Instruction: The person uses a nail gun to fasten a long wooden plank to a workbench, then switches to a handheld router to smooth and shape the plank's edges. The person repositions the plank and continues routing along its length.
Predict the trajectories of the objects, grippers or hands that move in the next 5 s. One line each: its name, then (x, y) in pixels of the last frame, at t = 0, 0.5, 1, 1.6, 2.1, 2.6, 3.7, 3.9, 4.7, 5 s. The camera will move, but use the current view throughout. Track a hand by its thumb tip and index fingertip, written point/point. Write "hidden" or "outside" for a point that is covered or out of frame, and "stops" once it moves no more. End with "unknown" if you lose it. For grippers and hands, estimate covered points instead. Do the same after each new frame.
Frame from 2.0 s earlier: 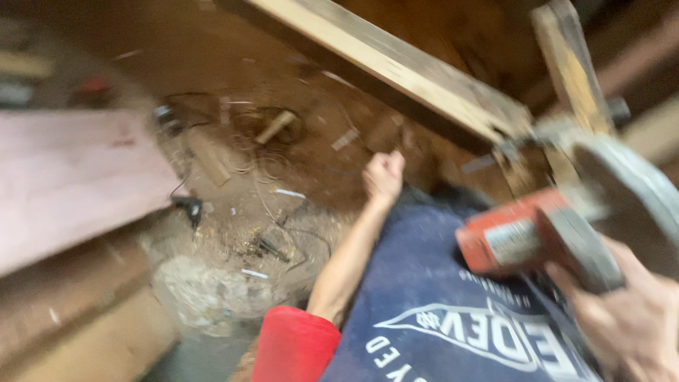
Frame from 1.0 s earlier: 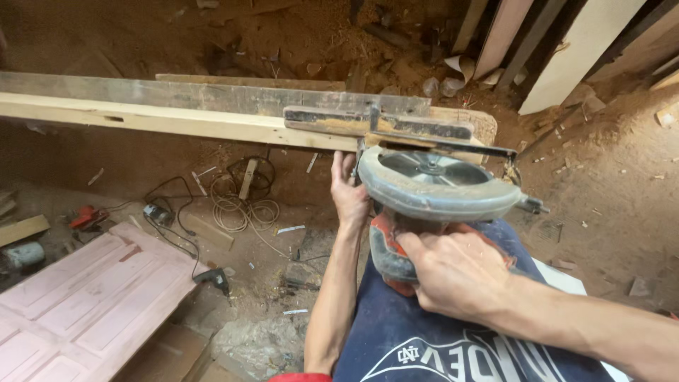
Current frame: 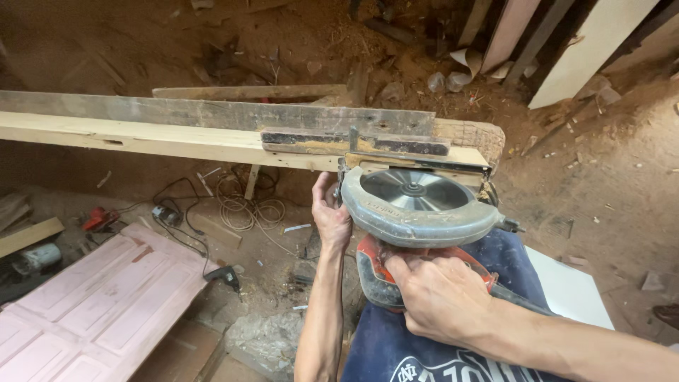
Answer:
red and grey circular saw: (414, 218) (393, 211) (367, 201) (333, 193) (288, 196) (270, 190) (232, 181) (224, 187) (189, 181) (179, 173)
left hand: (357, 194)/(327, 173) (340, 192)/(300, 171) (316, 193)/(279, 164) (299, 176)/(261, 152) (263, 175)/(241, 150) (245, 170)/(226, 145) (214, 167)/(186, 142) (209, 171)/(193, 147) (183, 166)/(150, 143) (175, 161)/(146, 139)
right hand: (415, 297)/(391, 257) (395, 288)/(374, 253) (368, 277)/(341, 240) (331, 256)/(309, 232) (277, 266)/(266, 246) (246, 255)/(237, 238) (207, 245)/(196, 221) (197, 248)/(184, 216) (160, 233)/(151, 207) (160, 225)/(151, 197)

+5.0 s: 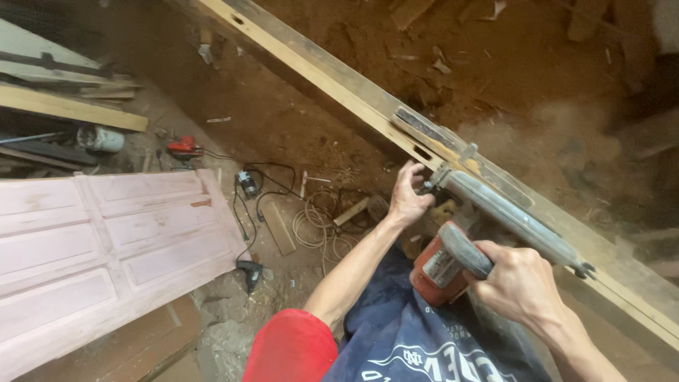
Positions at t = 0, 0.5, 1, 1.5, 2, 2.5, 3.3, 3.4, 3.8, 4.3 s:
red and grey circular saw: (480, 228) (451, 204) (429, 189) (393, 174) (376, 154) (375, 149) (331, 129) (328, 126) (321, 116) (315, 115)
left hand: (431, 197)/(421, 163) (412, 179)/(396, 142) (389, 167)/(371, 128) (361, 153)/(353, 120) (351, 137)/(344, 108) (351, 134)/(345, 107) (312, 116)/(303, 85) (309, 113)/(302, 84) (303, 105)/(294, 75) (301, 106)/(294, 78)
right hand: (481, 278)/(474, 242) (434, 245)/(441, 222) (407, 224)/(410, 200) (375, 212)/(371, 186) (363, 180)/(356, 162) (343, 178)/(348, 154) (301, 145)/(299, 130) (298, 141)/(297, 126) (290, 126)/(291, 114) (277, 128)/(276, 110)

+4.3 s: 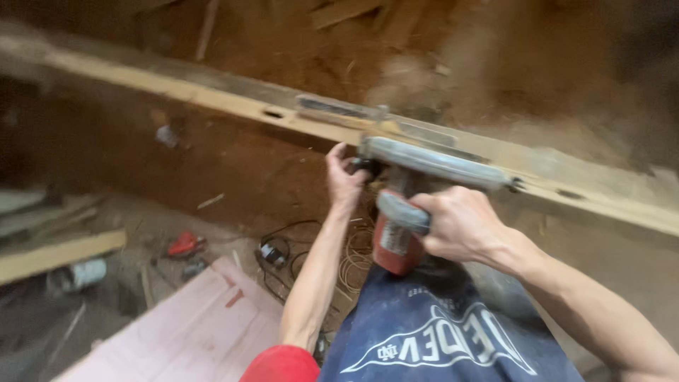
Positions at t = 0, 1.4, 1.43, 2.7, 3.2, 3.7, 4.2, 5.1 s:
red and grey circular saw: (419, 186) (342, 156) (340, 156) (264, 138) (236, 126) (211, 118) (188, 116) (141, 108)
left hand: (366, 172)/(343, 144) (311, 152)/(281, 126) (310, 152)/(280, 125) (248, 137)/(225, 112) (231, 127)/(215, 105) (212, 121)/(194, 99) (192, 117)/(173, 95) (144, 107)/(138, 89)
right hand: (428, 231)/(408, 209) (323, 200)/(323, 173) (321, 200)/(321, 173) (230, 176)/(230, 152) (201, 163)/(206, 141) (170, 154)/(177, 133) (142, 143)/(147, 123) (87, 129)/(93, 109)

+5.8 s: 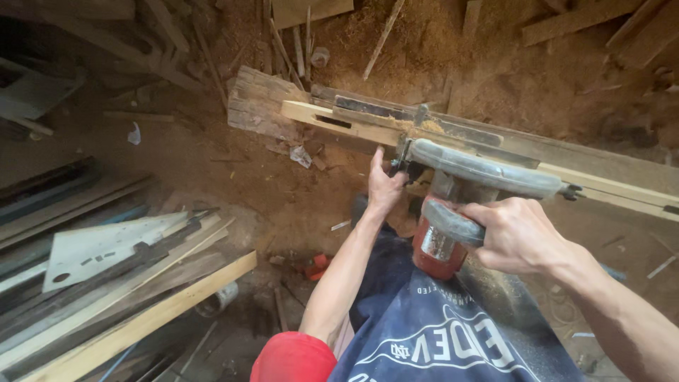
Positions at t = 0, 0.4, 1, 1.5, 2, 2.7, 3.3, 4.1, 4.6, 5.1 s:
red and grey circular saw: (463, 191) (438, 188) (403, 176) (373, 170) (343, 159) (314, 134) (404, 209) outside outside outside
left hand: (404, 174)/(378, 147) (383, 169)/(356, 140) (357, 160)/(331, 135) (336, 156)/(315, 128) (315, 151)/(307, 122) (288, 135)/(280, 119) (311, 133)/(294, 86) (493, 275)/(483, 267) (537, 295)/(532, 286) (560, 374)/(558, 362)
right hand: (484, 246)/(456, 209) (452, 238)/(427, 203) (408, 221)/(386, 189) (360, 216)/(354, 191) (334, 205)/(313, 176) (302, 186)/(295, 172) (391, 284)/(383, 236) outside outside outside

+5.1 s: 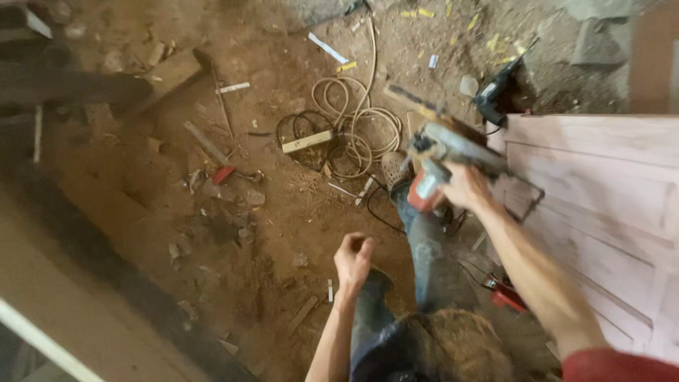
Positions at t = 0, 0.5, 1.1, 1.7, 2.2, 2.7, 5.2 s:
red and grey circular saw: (451, 154) (425, 84) hidden hidden hidden hidden (416, 96)
silver and black handheld router: hidden (440, 216) (440, 216) (440, 216) (440, 214) (409, 297) (165, 329)
left hand: (369, 239)/(363, 236) (364, 207)/(361, 210) (368, 211)/(376, 215) (347, 266)/(351, 272) (403, 259)/(401, 260) (386, 316)/(394, 292) (171, 324)/(152, 327)
right hand: (442, 187)/(442, 165) (426, 111)/(419, 97) (440, 147)/(444, 139) (434, 265)/(441, 261) (429, 221)/(453, 213) (409, 297)/(402, 296) (327, 93)/(352, 107)

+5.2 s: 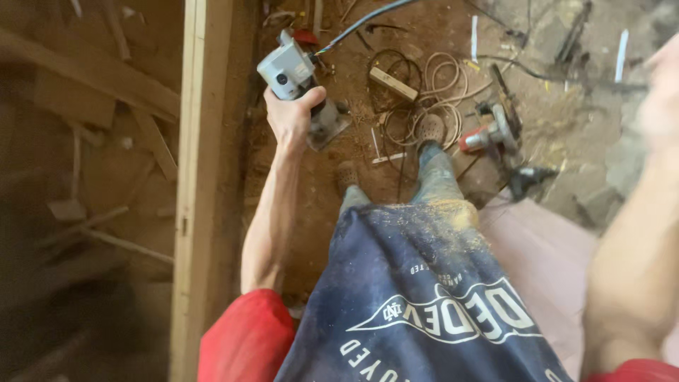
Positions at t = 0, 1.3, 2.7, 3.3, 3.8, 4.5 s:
silver and black handheld router: (300, 90) (364, 96) (360, 95) (359, 91) (364, 88) (366, 93)
cream power strip: (393, 84) (393, 84) (399, 78) (398, 65) (399, 77) (396, 81)
left hand: (320, 91)/(284, 79) (367, 100)/(361, 104) (363, 103)/(357, 102) (362, 98)/(356, 97) (367, 96)/(360, 94) (369, 99)/(361, 98)
right hand: (672, 54)/(645, 77) (370, 119)/(370, 103) (399, 90)/(404, 86) (406, 89)/(412, 79) (420, 100)/(421, 97) (417, 110)/(414, 99)

